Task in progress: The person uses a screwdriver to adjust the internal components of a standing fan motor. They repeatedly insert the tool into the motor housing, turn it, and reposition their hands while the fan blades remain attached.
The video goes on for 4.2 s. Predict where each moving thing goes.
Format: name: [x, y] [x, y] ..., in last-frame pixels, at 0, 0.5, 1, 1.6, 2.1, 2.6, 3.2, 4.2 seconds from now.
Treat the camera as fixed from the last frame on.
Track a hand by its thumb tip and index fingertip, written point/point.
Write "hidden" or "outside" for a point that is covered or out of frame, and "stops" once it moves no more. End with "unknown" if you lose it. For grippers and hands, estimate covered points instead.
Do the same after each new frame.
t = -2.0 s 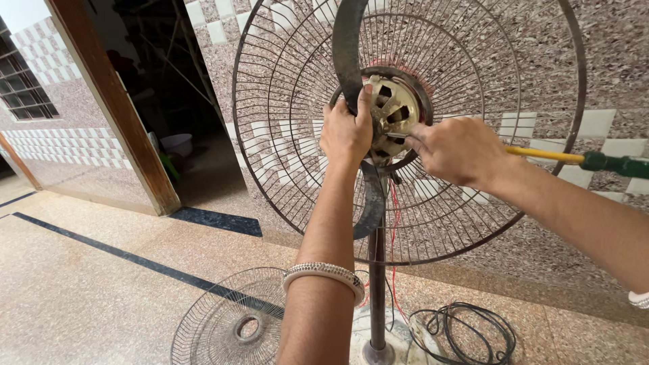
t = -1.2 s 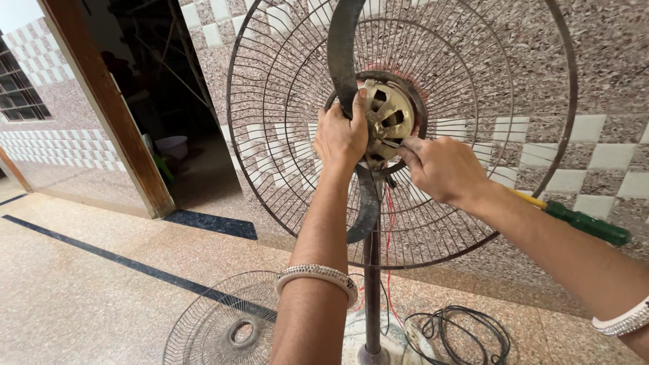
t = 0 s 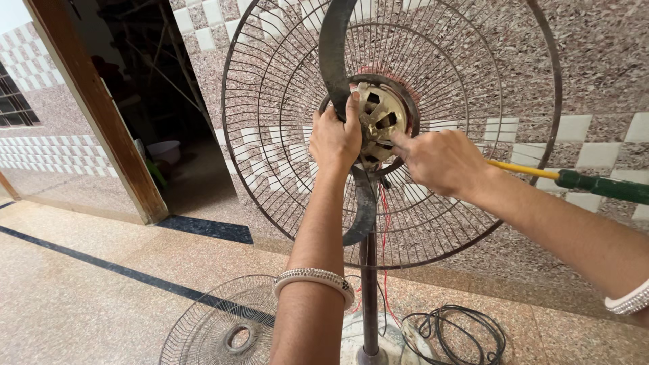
yellow screwdriver with green handle: [522, 169] [520, 126] [514, 147] [515, 147] [511, 154] [512, 153] [500, 147] [476, 228]
left hand: [354, 97]/[346, 120] [353, 94]/[347, 113] [354, 94]/[346, 122] [356, 94]/[348, 116] [356, 94]/[349, 114] [357, 95]/[347, 111] [353, 93]/[343, 108] [366, 93]/[347, 113]
right hand: [401, 150]/[395, 136] [411, 132]/[400, 134] [409, 142]/[396, 138] [409, 145]/[398, 137] [402, 147]/[394, 140] [409, 141]/[400, 135] [398, 137]/[397, 137] [381, 144]/[396, 165]

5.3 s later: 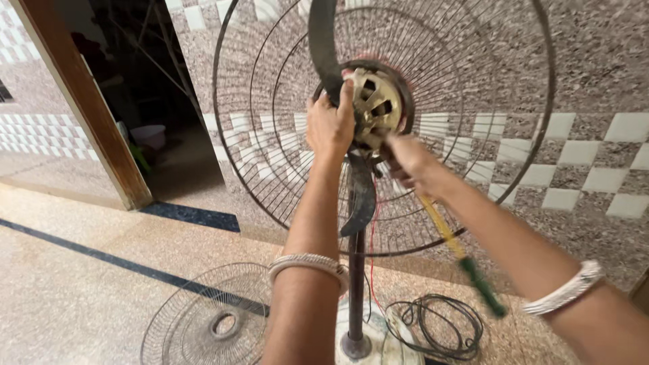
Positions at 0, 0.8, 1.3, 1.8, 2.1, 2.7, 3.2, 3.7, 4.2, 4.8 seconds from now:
yellow screwdriver with green handle: [442, 227] [507, 141] [509, 139] [504, 143] [506, 145] [507, 143] [491, 142] [482, 203] [496, 164] [513, 116]
right hand: [387, 136]/[382, 142] [387, 131]/[387, 130] [396, 129]/[393, 129] [386, 128]/[389, 125] [395, 133]/[389, 127] [390, 127]/[395, 130] [377, 128]/[395, 146] [372, 125]/[371, 149] [375, 126]/[378, 142] [397, 125]/[405, 135]

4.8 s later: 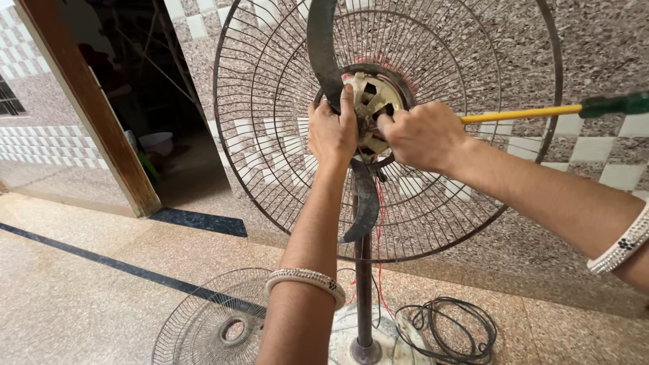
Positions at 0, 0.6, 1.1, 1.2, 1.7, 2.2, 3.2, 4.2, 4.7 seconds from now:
yellow screwdriver with green handle: [517, 114] [501, 154] [496, 145] [495, 150] [496, 151] [491, 150] [497, 152] [497, 132] [529, 142]
left hand: [348, 88]/[344, 102] [344, 89]/[340, 101] [343, 90]/[336, 109] [342, 90]/[335, 108] [343, 91]/[338, 111] [343, 90]/[341, 116] [346, 89]/[341, 110] stops
right hand: [400, 126]/[409, 136] [386, 138]/[386, 145] [387, 143]/[385, 150] [383, 142]/[383, 148] [384, 140]/[381, 142] [380, 136]/[384, 137] [383, 138]/[385, 137] [384, 137]/[384, 132] [379, 136]/[374, 141]

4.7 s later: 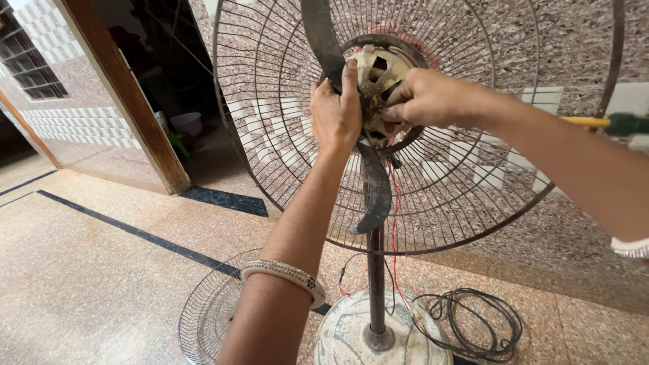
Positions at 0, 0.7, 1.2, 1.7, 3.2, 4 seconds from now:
yellow screwdriver with green handle: [568, 121] [552, 85] [540, 123] [537, 90] [523, 134] [556, 130]
left hand: [351, 63]/[349, 89] [354, 61]/[352, 79] [352, 64]/[305, 77] [356, 84]/[320, 77] [375, 114]/[370, 82] [370, 126]/[384, 94]
right hand: [387, 116]/[383, 121] [411, 105]/[416, 111] [409, 110]/[412, 118] [400, 111]/[404, 117] [438, 121]/[436, 118] [430, 121]/[434, 136]

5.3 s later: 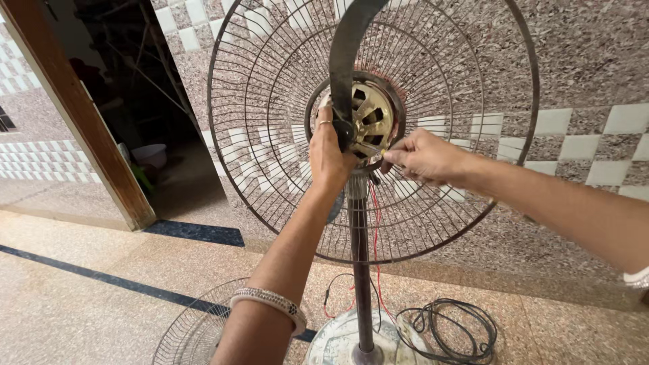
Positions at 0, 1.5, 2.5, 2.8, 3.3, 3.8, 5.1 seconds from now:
yellow screwdriver with green handle: [461, 186] [514, 112] [466, 193] [495, 156] [470, 112] [464, 169] [455, 154]
left hand: [353, 153]/[331, 103] [352, 146]/[319, 110] [349, 145]/[313, 103] [352, 150]/[311, 104] [347, 154]/[316, 104] [349, 153]/[316, 114] [351, 155]/[307, 127]
right hand: [386, 155]/[387, 173] [399, 122]/[412, 120] [381, 146]/[392, 166] [383, 147]/[391, 152] [377, 136]/[378, 131] [404, 147]/[401, 135] [432, 146]/[423, 100]

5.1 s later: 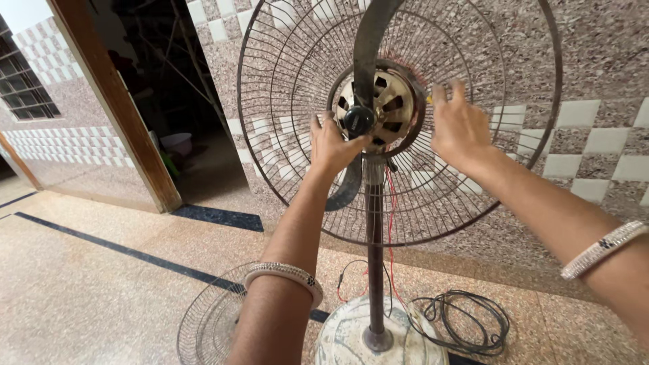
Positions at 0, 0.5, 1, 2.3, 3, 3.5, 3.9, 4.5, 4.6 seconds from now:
yellow screwdriver with green handle: [472, 142] [491, 162] [512, 184] [496, 202] [452, 201] [420, 177] [415, 172] [422, 167] [418, 171]
black two-wing fan blade: [358, 121] [360, 120] [367, 115] [364, 110] [362, 110] [361, 106] [369, 103] [365, 101] [361, 101]
left hand: [367, 141]/[324, 114] [380, 155]/[329, 114] [379, 148]/[333, 114] [376, 129]/[350, 106] [379, 125]/[344, 94] [372, 124]/[345, 95] [371, 132]/[354, 103] [372, 132]/[343, 81] [368, 132]/[339, 83]
right hand: [449, 133]/[441, 87] [465, 124]/[447, 89] [441, 122]/[455, 100] [436, 145]/[439, 127] [406, 140]/[413, 132] [365, 136]/[380, 83] [366, 130]/[386, 90] [381, 119]/[393, 75] [388, 121]/[403, 75]

